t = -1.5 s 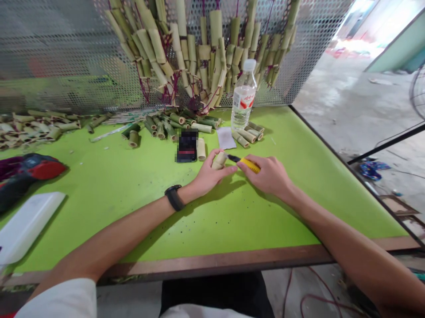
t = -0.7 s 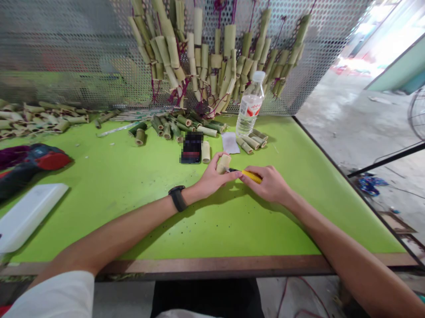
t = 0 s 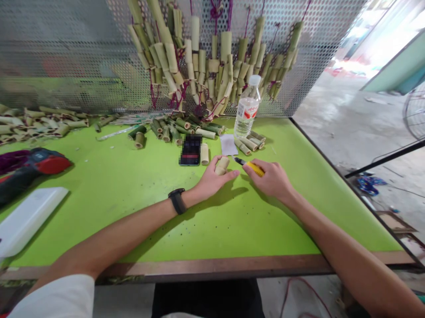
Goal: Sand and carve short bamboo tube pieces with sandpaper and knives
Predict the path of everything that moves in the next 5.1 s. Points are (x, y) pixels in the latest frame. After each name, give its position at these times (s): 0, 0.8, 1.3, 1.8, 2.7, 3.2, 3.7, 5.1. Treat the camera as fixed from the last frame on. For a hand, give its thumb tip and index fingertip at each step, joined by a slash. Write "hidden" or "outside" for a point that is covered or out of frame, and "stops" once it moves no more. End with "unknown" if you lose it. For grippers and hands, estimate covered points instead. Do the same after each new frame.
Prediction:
yellow and black utility knife: (250, 166) (245, 175) (246, 174) (244, 173) (247, 172) (246, 177) (247, 178) (246, 172)
left hand: (243, 171)/(229, 162) (244, 172)/(229, 163) (242, 170)/(228, 160) (243, 170)/(228, 165) (226, 156)/(225, 156) (238, 168)/(230, 157) (247, 177)/(231, 160) (243, 168)/(231, 166)
right hand: (241, 165)/(247, 174) (236, 175)/(246, 185) (238, 172)/(245, 181) (238, 171)/(244, 180) (239, 171)/(248, 181) (236, 177)/(246, 186) (234, 178)/(249, 188) (236, 173)/(245, 183)

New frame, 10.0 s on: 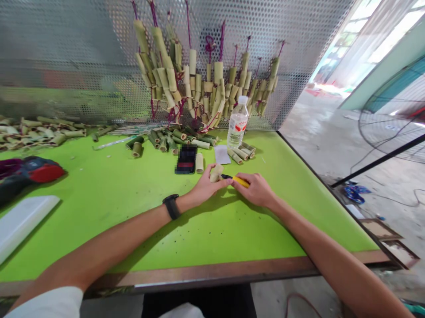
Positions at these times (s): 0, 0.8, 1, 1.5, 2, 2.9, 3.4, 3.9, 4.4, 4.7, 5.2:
short pale bamboo tube: (216, 173) (223, 179) (222, 179) (217, 184) (205, 183) (208, 190) (207, 193) (205, 182) (205, 180) (207, 186) (208, 187)
yellow and black utility knife: (238, 180) (247, 170) (246, 168) (236, 176) (233, 185) (232, 190) (230, 193) (233, 184) (231, 187) (230, 191) (229, 193)
left hand: (234, 179)/(221, 167) (226, 173)/(224, 172) (226, 174)/(221, 174) (221, 191)/(218, 183) (219, 185)/(209, 183) (224, 202)/(215, 185) (226, 200)/(212, 196) (218, 188)/(212, 185) (213, 180)/(211, 174) (227, 200)/(215, 177) (227, 201)/(217, 180)
right hand: (230, 181)/(237, 189) (238, 167)/(243, 176) (238, 166)/(241, 175) (229, 177)/(231, 181) (226, 187)/(230, 188) (226, 194)/(229, 194) (225, 198)/(223, 193) (227, 187)/(222, 178) (225, 191)/(221, 181) (224, 194)/(220, 185) (224, 198)/(219, 191)

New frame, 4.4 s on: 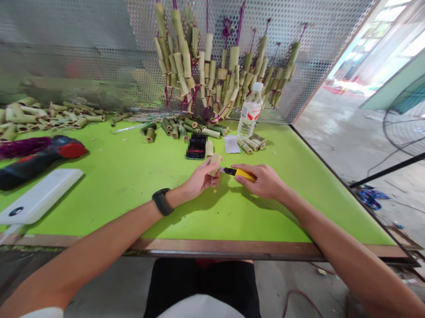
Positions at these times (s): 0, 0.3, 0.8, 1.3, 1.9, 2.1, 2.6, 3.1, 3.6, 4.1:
left hand: (224, 163)/(221, 160) (237, 183)/(225, 162) (237, 184)/(227, 166) (237, 184)/(227, 168) (238, 179)/(225, 166) (238, 179)/(225, 164) (235, 172)/(221, 161) (237, 176)/(222, 156) (235, 176)/(220, 158) (230, 173)/(220, 153)
right hand: (234, 176)/(230, 168) (233, 179)/(229, 172) (233, 183)/(228, 178) (231, 183)/(230, 184) (231, 181)/(232, 184) (231, 181)/(233, 186) (232, 177)/(230, 171) (230, 179)/(228, 178) (228, 179)/(228, 181) (232, 176)/(230, 175)

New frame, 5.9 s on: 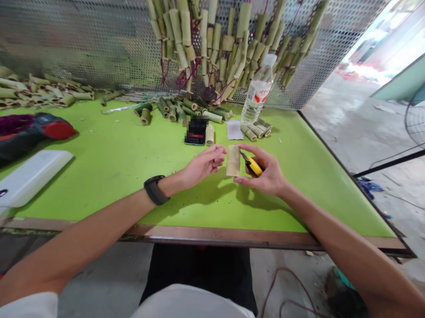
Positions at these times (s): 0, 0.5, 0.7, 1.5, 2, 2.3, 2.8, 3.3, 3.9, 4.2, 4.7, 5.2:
short pale bamboo tube: (233, 161) (220, 161) (219, 162) (217, 161) (217, 161) (216, 161) (218, 163) stops
yellow and black utility knife: (252, 164) (244, 164) (242, 164) (243, 167) (241, 166) (243, 164) (243, 167) (242, 167) (242, 170) (243, 173) (243, 172) (242, 168)
left hand: (227, 147)/(222, 156) (228, 158)/(222, 152) (224, 155)/(216, 151) (224, 152)/(215, 158) (223, 151)/(214, 158) (223, 152)/(213, 159) (224, 155)/(216, 160) (223, 157)/(213, 163) (223, 159)/(214, 163) (222, 160)/(216, 163) (224, 160)/(217, 165) (226, 157)/(216, 163)
right hand: (230, 179)/(230, 146) (235, 172)/(233, 162) (236, 169)/(235, 169) (235, 171)/(231, 168) (234, 170)/(231, 170) (235, 168)/(232, 169) (234, 172)/(233, 172) (233, 172)/(230, 171) (233, 175)/(228, 173) (235, 178)/(231, 176) (235, 177)/(229, 175) (235, 173)/(230, 171)

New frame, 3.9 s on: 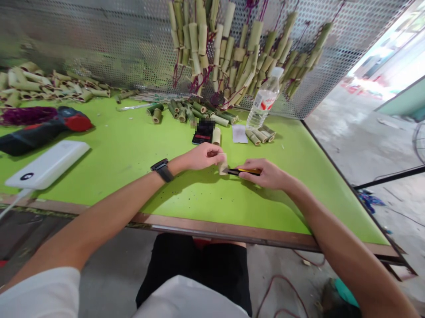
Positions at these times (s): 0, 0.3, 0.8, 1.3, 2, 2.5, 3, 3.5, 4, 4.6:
right hand: (237, 175)/(232, 174) (239, 178)/(234, 177) (238, 178)/(232, 176) (238, 174)/(233, 172) (241, 173)/(235, 172) (241, 169)/(237, 166) (239, 173)/(232, 166) stops

